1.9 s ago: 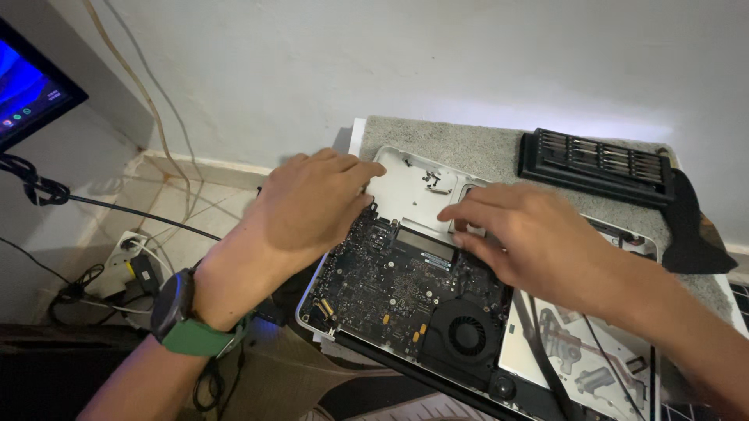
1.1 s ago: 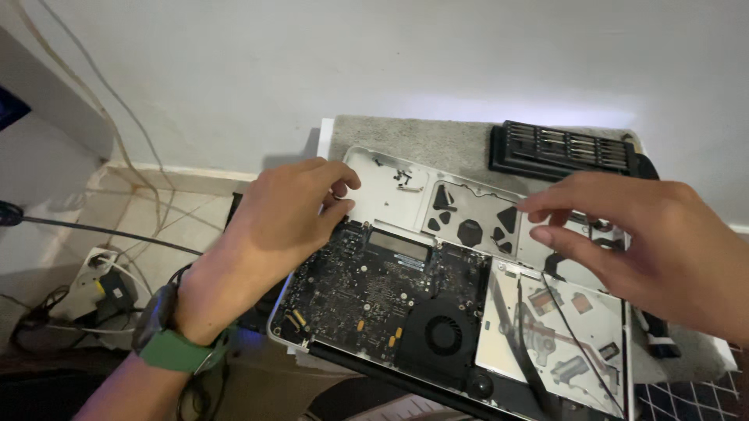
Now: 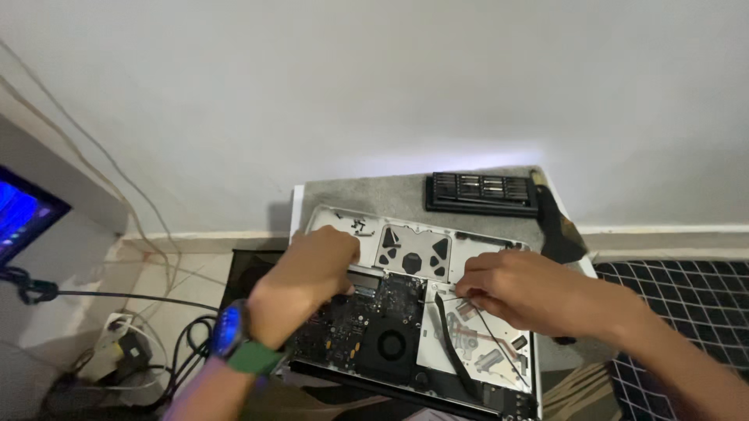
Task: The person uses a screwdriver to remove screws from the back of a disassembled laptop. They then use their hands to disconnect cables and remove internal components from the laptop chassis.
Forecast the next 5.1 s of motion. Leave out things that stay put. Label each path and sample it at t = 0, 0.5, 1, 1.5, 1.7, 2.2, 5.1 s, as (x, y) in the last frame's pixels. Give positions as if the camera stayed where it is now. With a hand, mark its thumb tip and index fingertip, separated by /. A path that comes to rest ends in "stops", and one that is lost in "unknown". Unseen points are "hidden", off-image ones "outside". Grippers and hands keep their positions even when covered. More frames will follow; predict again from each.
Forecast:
left hand: (346, 288)/(353, 263) (351, 295)/(356, 267) (351, 292)/(354, 262) (292, 261)/(292, 231) (157, 329)/(163, 317) outside outside
right hand: (469, 303)/(457, 300) (463, 300)/(450, 288) (461, 303)/(456, 284) (470, 299)/(469, 281) (484, 295)/(471, 282) (508, 291)/(494, 274) (518, 299)/(511, 272)

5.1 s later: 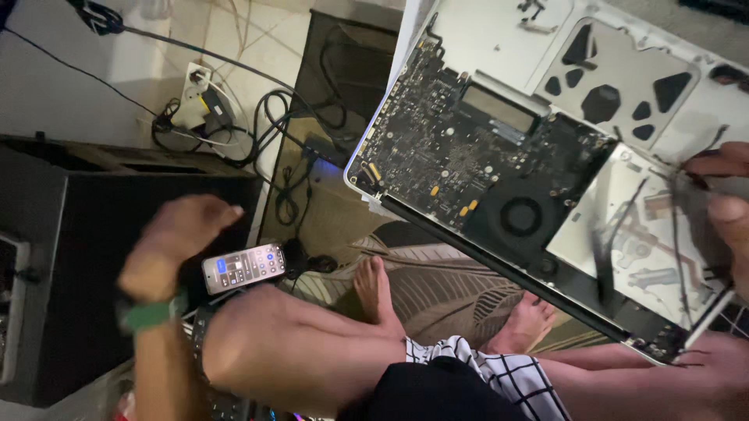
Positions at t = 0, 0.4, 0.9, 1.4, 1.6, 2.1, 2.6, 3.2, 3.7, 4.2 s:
left hand: (241, 210)/(230, 218) (448, 93)/(419, 71) (411, 88)/(407, 64) (524, 130)/(532, 111) (532, 150)/(544, 114) (555, 159)/(568, 133) (560, 150)/(584, 123) (554, 154)/(600, 127) (548, 150)/(599, 130) (592, 154)/(598, 135)
right hand: (716, 199)/(722, 152) (647, 161)/(666, 117) (613, 129)/(594, 98) (603, 151)/(583, 124) (628, 130)/(605, 97) (653, 159)/(637, 122) (636, 142)/(641, 110) (630, 157)/(629, 89) (665, 138)/(673, 65) (686, 151)/(705, 73)

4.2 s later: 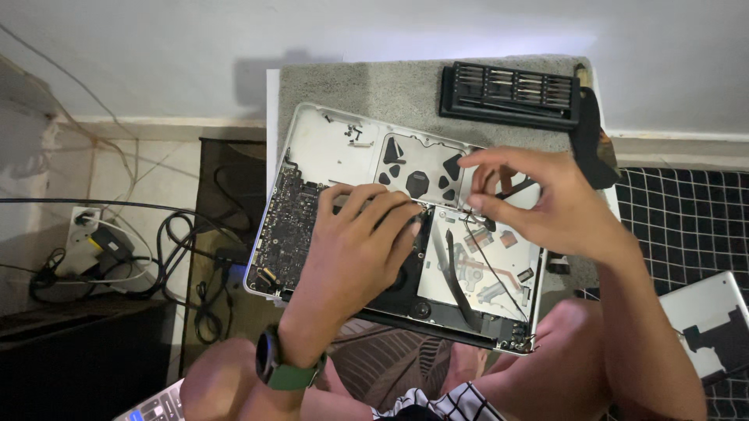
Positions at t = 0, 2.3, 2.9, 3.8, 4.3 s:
right hand: (471, 207)/(458, 164) (477, 217)/(464, 173) (438, 230)/(424, 189) stops

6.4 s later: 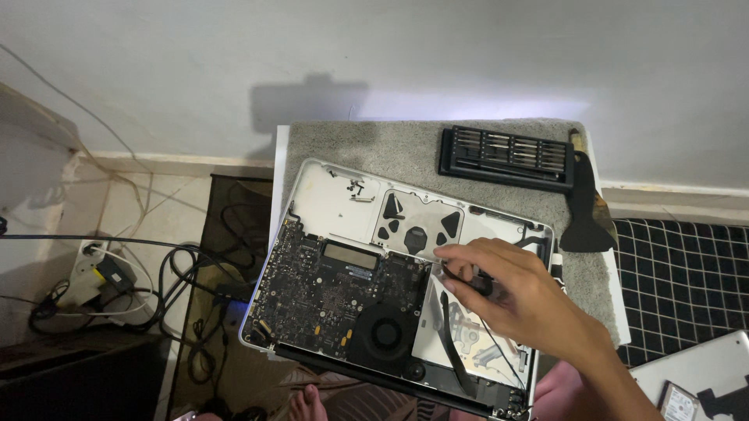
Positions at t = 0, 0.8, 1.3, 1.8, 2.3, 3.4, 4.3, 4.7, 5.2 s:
right hand: (446, 294)/(435, 255) (447, 296)/(437, 255) (452, 280)/(441, 249) (469, 287)/(456, 251) (456, 297)/(447, 267) (451, 287)/(436, 251) (455, 287)/(437, 268) (444, 289)/(428, 271) (447, 284)/(424, 274)

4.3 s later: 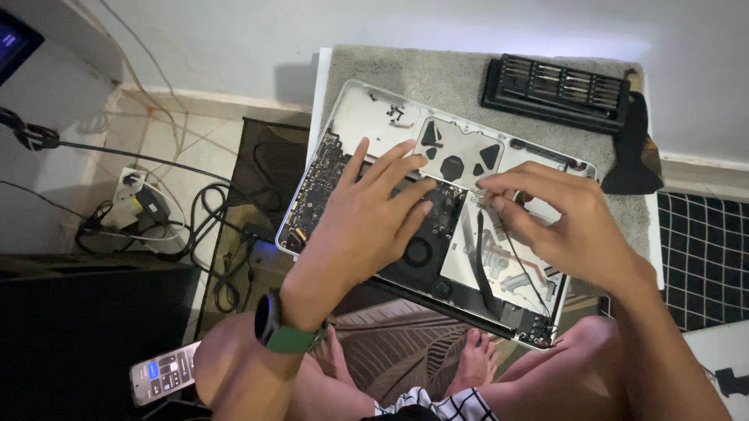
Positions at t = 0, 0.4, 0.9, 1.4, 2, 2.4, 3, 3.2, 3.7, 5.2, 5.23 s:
left hand: (429, 207)/(431, 186) (450, 227)/(452, 214) (430, 240)/(461, 219) (436, 243)/(460, 214) (410, 214)/(433, 201) (413, 212)/(432, 199) (408, 211)/(425, 198) (401, 206)/(420, 192) (400, 204)/(415, 188) (395, 189)/(393, 163) (405, 194)/(406, 168)
right hand: (493, 207)/(478, 184) (482, 208)/(468, 188) (483, 209)/(461, 197) (477, 218)/(459, 203) (476, 214)/(455, 203) (480, 215)/(453, 203) (487, 224)/(457, 206) (484, 218)/(456, 203) (493, 222)/(447, 194) (622, 202)/(599, 185) (618, 201)/(601, 186)

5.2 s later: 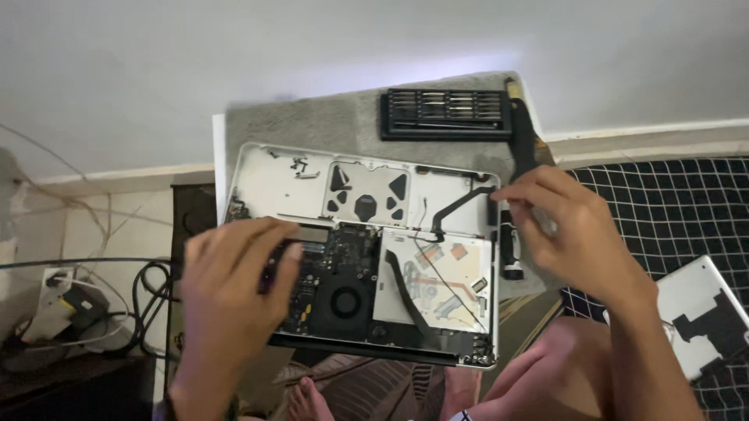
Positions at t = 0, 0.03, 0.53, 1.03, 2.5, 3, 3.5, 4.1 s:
left hand: (300, 249)/(292, 224) (312, 251)/(306, 226) (404, 250)/(418, 230) (432, 230)/(448, 223) unknown
right hand: (521, 208)/(498, 197) (518, 208)/(500, 197) (510, 260)/(512, 202) (488, 227)/(485, 204) (486, 235)/(487, 198) (489, 239)/(488, 198) (485, 350)/(493, 354) (477, 378)/(477, 360)

